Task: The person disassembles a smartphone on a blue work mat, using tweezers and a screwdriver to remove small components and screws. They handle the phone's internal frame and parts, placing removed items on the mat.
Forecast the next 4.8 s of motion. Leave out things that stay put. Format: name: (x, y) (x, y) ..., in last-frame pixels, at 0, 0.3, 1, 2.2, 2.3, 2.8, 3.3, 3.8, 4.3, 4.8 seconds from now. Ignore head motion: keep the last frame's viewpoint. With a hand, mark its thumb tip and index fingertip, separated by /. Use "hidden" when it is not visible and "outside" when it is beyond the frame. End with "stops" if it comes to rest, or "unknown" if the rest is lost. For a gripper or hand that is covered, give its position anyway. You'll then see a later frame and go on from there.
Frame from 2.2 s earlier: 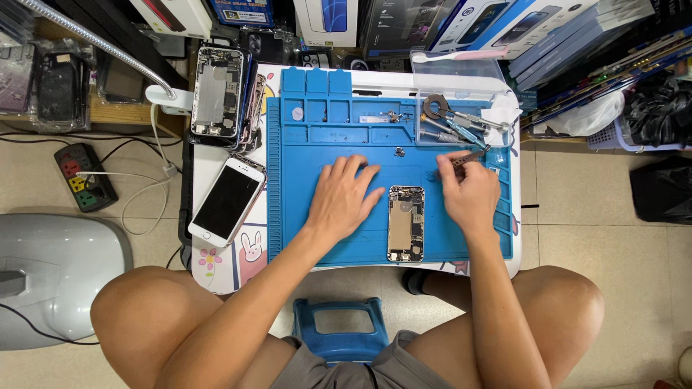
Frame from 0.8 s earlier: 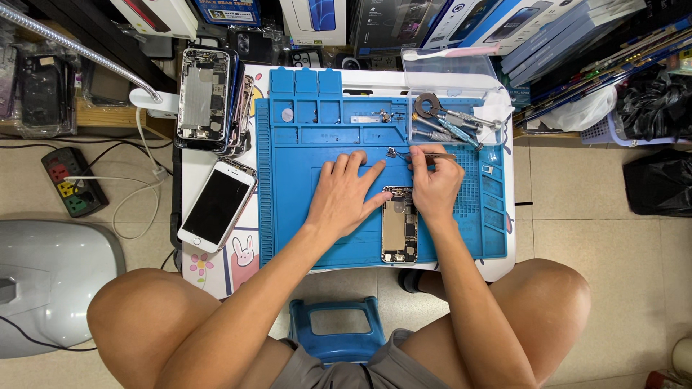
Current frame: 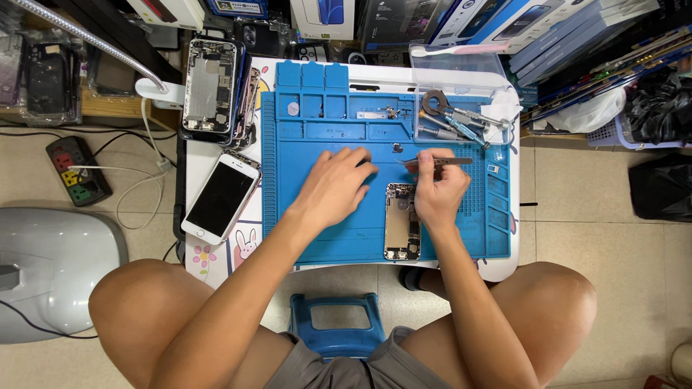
metal tweezers: (438, 161) (393, 202) (386, 207) (380, 204) (387, 201) (383, 203) (375, 205) (383, 203) (435, 157) (433, 156)
left hand: (365, 187)/(373, 173) (354, 183)/(365, 175) (347, 191)/(367, 179) (345, 192)/(362, 176) (345, 196)/(364, 177) (344, 201)/(365, 175) (339, 200)/(364, 175) (339, 201)/(363, 176) (340, 200)/(360, 179) (339, 200)/(361, 181)
right hand: (425, 150)/(416, 158) (377, 196)/(379, 199) (372, 201)/(373, 204) (366, 197)/(366, 200) (375, 194)/(372, 198) (371, 195)/(368, 201) (361, 200)/(360, 203) (365, 197)/(365, 199) (427, 145)/(419, 149) (423, 144)/(417, 148)

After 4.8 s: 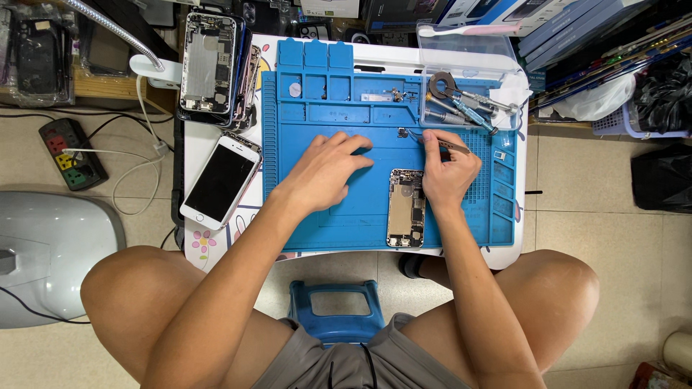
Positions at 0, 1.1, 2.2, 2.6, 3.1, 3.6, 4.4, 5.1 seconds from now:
left hand: (343, 186)/(365, 167) (342, 188)/(368, 169) (343, 187)/(368, 169) (343, 187)/(368, 168) (342, 187)/(368, 169) (343, 188)/(368, 169) (399, 174)/(399, 136) (402, 176)/(400, 139)

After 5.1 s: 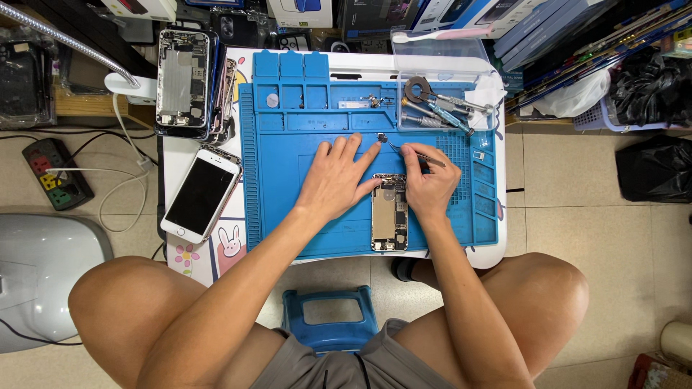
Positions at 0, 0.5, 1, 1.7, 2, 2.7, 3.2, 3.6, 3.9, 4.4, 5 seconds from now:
metal tweezers: (417, 155) (418, 155) (417, 155) (416, 146) (418, 146) (434, 176) (430, 181) stops
blue precision screwdriver: (449, 116) (449, 116) (449, 116) (449, 116) (449, 116) (449, 116) (449, 116) (449, 116) (449, 116) (451, 119) (433, 162)
left hand: (382, 181)/(378, 145) (378, 183)/(375, 149) (378, 184)/(374, 150) (380, 184)/(375, 150) (380, 184)/(375, 150) (386, 223)/(389, 188) (370, 225)/(373, 193) (382, 231)/(382, 190) (388, 232)/(385, 189) (390, 232)/(387, 192) (386, 268)/(394, 198)
right hand: (408, 143)/(403, 147) (410, 143)/(403, 148) (409, 142)/(403, 147) (407, 133)/(400, 138) (409, 133)/(402, 138) (434, 175)/(424, 161) (426, 188)/(421, 176) (447, 162)/(444, 158) (474, 126)/(474, 126) (458, 130)/(463, 121) (437, 158)/(437, 155)

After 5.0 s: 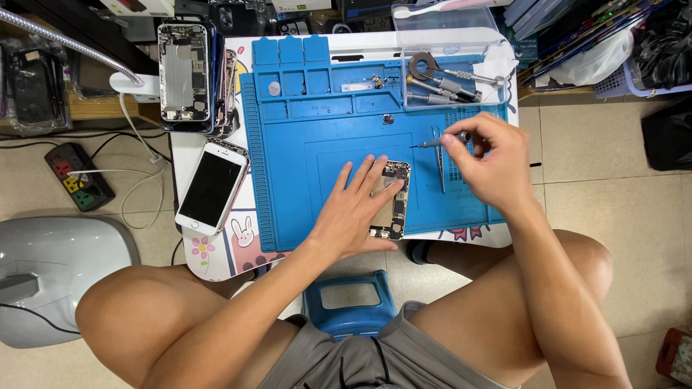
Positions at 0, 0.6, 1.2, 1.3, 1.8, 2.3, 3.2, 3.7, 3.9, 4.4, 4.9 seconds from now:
blue precision screwdriver: (443, 140) (427, 145) (418, 155) (417, 155) (411, 160) (413, 154) (410, 153) (407, 154) (407, 152) (403, 151) (396, 151)
left hand: (400, 252)/(404, 181) (405, 250)/(396, 174) (403, 250)/(396, 174) (404, 250)/(396, 176) (403, 252)/(394, 177) (405, 252)/(393, 172) (410, 240)/(398, 175) (410, 239)/(403, 175) (411, 239)/(399, 179) (398, 237)/(390, 178) (388, 240)/(376, 189)
right hand: (447, 137)/(447, 133) (414, 138)/(416, 147) (403, 148)/(406, 156) (402, 150)/(406, 157) (393, 155)/(401, 158) (403, 143)/(415, 148) (402, 145)/(395, 134) (396, 143)/(399, 134) (398, 147)/(392, 136) (393, 142)/(389, 130) (385, 145)/(376, 135)

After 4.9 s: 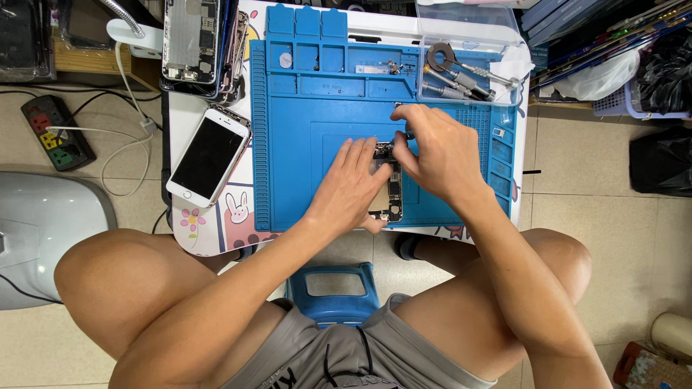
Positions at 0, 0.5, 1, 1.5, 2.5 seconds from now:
left hand: (385, 229)/(379, 176) (385, 223)/(391, 166) (378, 226)/(384, 171) (375, 227)/(382, 171) (376, 229)/(384, 156)

